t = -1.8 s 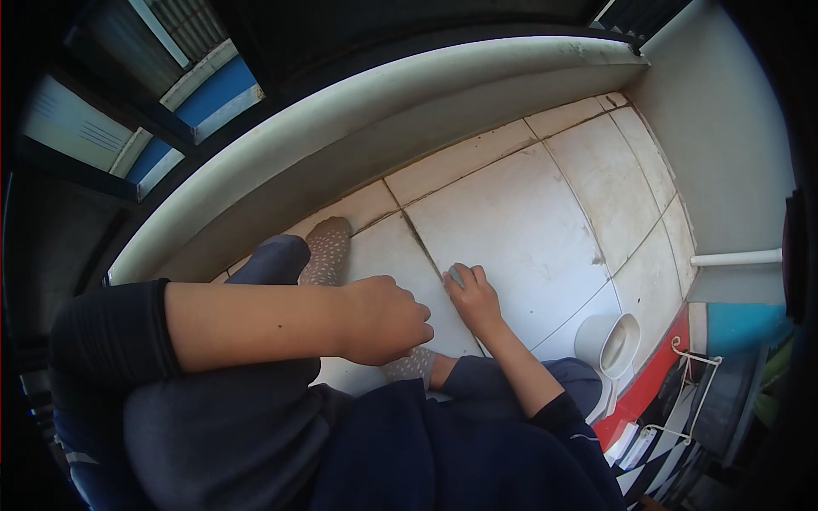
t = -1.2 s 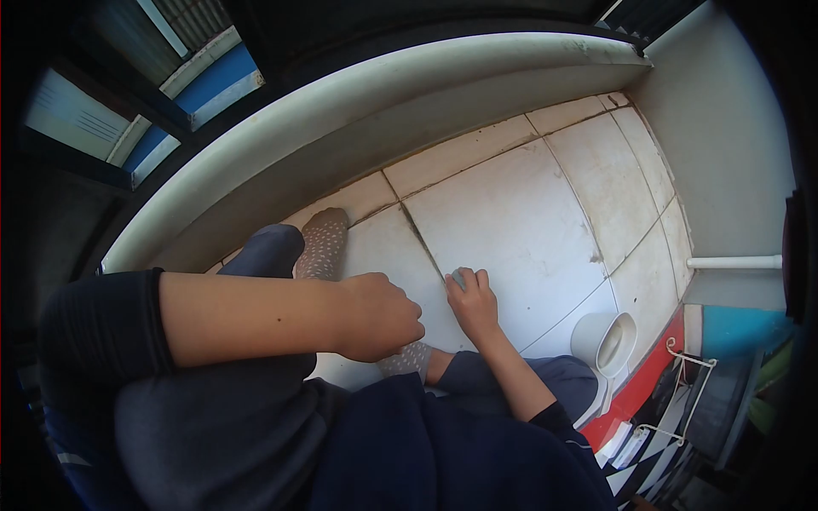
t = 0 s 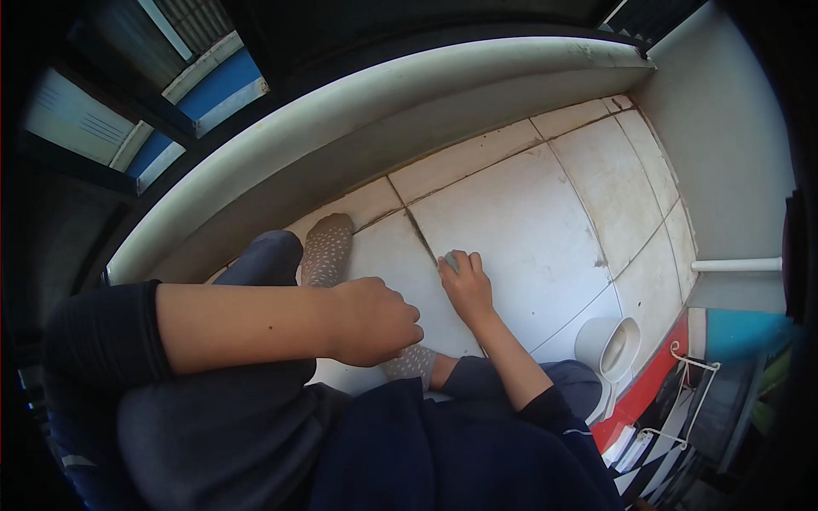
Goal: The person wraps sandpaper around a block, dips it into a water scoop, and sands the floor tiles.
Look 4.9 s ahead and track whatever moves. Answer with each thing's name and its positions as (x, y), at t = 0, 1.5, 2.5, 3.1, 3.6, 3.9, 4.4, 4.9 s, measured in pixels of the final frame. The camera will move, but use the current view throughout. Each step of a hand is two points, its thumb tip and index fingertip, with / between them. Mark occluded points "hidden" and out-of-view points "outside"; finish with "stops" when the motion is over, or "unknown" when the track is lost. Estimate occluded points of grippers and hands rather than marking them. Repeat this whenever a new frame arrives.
small block wrapped in gray sandpaper: (452, 262) (458, 273) (454, 267) (428, 222) (426, 215) (436, 238) (448, 257) (446, 242)
right hand: (448, 268)/(443, 258) (450, 277)/(445, 268) (450, 273)/(445, 264) (426, 227)/(420, 216) (421, 223)/(416, 212) (433, 246)/(427, 234) (445, 270)/(443, 255) (447, 253)/(442, 240)

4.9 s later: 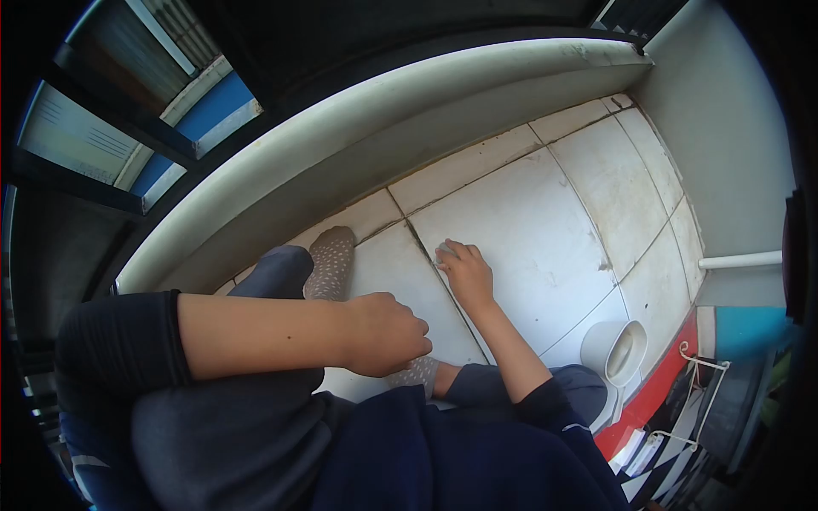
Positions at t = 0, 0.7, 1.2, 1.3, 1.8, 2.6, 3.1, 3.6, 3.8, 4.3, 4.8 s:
small block wrapped in gray sandpaper: (446, 252) (478, 291) (646, 347) (631, 354) (619, 342) (644, 351) (641, 349) (627, 347) (631, 320) (501, 274) (493, 284)
left hand: (404, 360)/(401, 345) (453, 378)/(454, 362) (442, 376)/(448, 359) (440, 375)/(443, 359) (428, 350)/(434, 334) (473, 366)/(484, 356) (447, 359)/(455, 349) (392, 352)/(403, 342) (386, 357)/(390, 341) (400, 363)/(399, 349) (397, 356)/(399, 348)
right hand: (447, 262)/(442, 250) (474, 301)/(471, 287) (647, 341)/(656, 338) (631, 350)/(640, 346) (610, 343)/(621, 337) (638, 350)/(651, 347) (638, 347)/(650, 346) (628, 346)/(638, 341) (627, 316)/(638, 306) (498, 285)/(497, 270) (490, 294)/(489, 279)

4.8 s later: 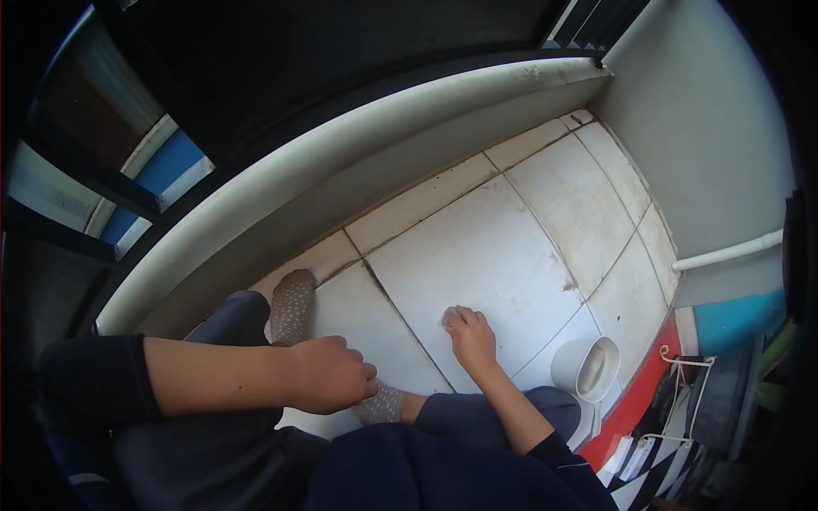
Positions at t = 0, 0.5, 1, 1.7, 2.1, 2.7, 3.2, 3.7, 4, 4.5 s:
small block wrapped in gray sandpaper: (452, 317) (465, 301) (479, 266) (469, 337) (498, 300) (507, 309) (498, 314) (494, 303) (472, 327) (456, 330)
left hand: (352, 394)/(355, 387) (363, 391)/(367, 387) (376, 398)/(379, 393) (391, 397)/(395, 392) (405, 406)/(408, 399) (401, 405)/(403, 395) (396, 401)/(403, 397) (398, 402)/(400, 394) (390, 396)/(397, 393) (391, 399)/(387, 386)
right hand: (450, 327)/(447, 312) (462, 308)/(462, 293) (476, 269)/(478, 255) (465, 344)/(469, 332) (499, 302)/(502, 292) (503, 314)/(509, 307) (497, 315)/(502, 309) (495, 307)/(496, 294) (470, 336)/(467, 323) (455, 338)/(452, 323)

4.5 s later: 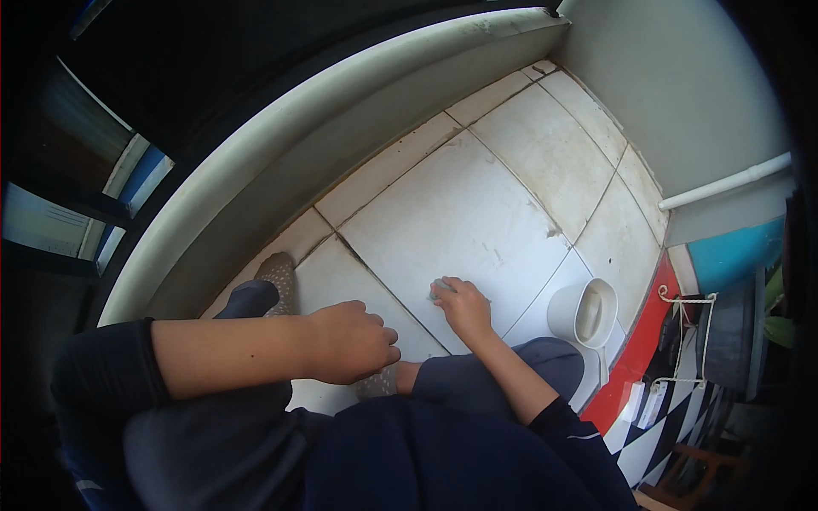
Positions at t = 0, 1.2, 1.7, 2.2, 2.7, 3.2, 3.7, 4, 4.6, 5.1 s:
small block wrapped in gray sandpaper: (440, 289) (418, 294) (418, 300) (420, 300) (417, 304) (406, 298) (407, 297) (355, 246) (343, 231) (340, 226)
left hand: (375, 364)/(369, 351) (356, 363)/(356, 357) (352, 365)/(352, 357) (348, 363)/(351, 357) (340, 366)/(339, 356) (330, 366)/(329, 355) (324, 364)/(322, 356) (335, 365)/(333, 357) (331, 369)/(326, 355) (328, 370)/(324, 357)
right hand: (439, 297)/(434, 283) (414, 301)/(416, 289) (416, 307)/(417, 295) (419, 309)/(421, 298) (416, 311)/(415, 297) (405, 308)/(401, 291) (403, 306)/(397, 290) (355, 251)/(352, 236) (343, 238)/(340, 221) (342, 233)/(337, 218)

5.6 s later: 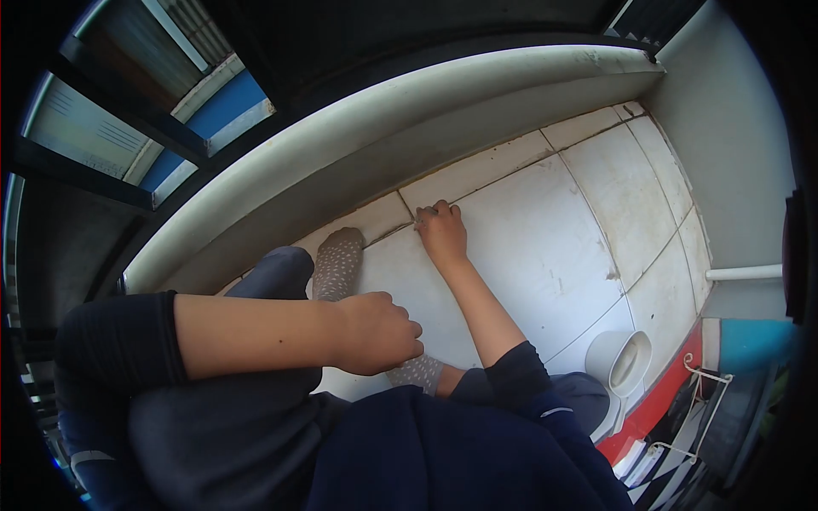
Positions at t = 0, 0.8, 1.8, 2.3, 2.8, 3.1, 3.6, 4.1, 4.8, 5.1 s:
small block wrapped in gray sandpaper: (423, 216) (437, 244) (427, 225) (433, 233) (434, 236) (422, 216) (425, 223) (427, 229) (440, 250) (436, 244)
right hand: (423, 223)/(420, 208) (446, 252)/(435, 243) (424, 235)/(421, 217) (431, 241)/(427, 224) (433, 251)/(426, 235) (421, 228)/(415, 212) (426, 235)/(418, 221) (429, 242)/(422, 227) (439, 267)/(432, 252) (436, 256)/(429, 241)

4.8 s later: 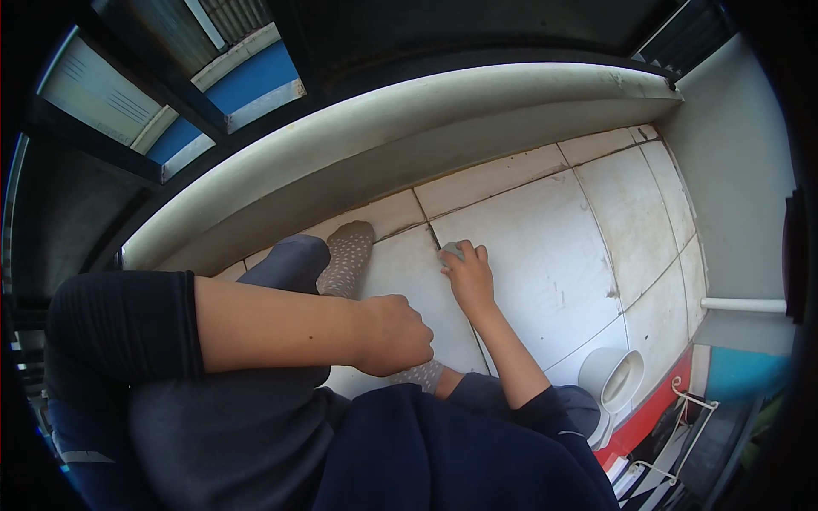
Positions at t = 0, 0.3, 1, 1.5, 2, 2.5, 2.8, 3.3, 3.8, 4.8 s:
small block wrapped in gray sandpaper: (451, 253) (447, 246) (455, 266) (449, 253) (451, 253) (445, 210) (446, 208) (435, 212) (442, 207) (439, 215)
right hand: (448, 270)/(443, 254) (446, 258)/(441, 243) (451, 280)/(447, 263) (445, 269)/(442, 252) (446, 263)/(443, 248) (445, 222)/(440, 213) (447, 218)/(443, 208) (440, 218)/(432, 214) (445, 216)/(438, 207) (444, 224)/(439, 213)

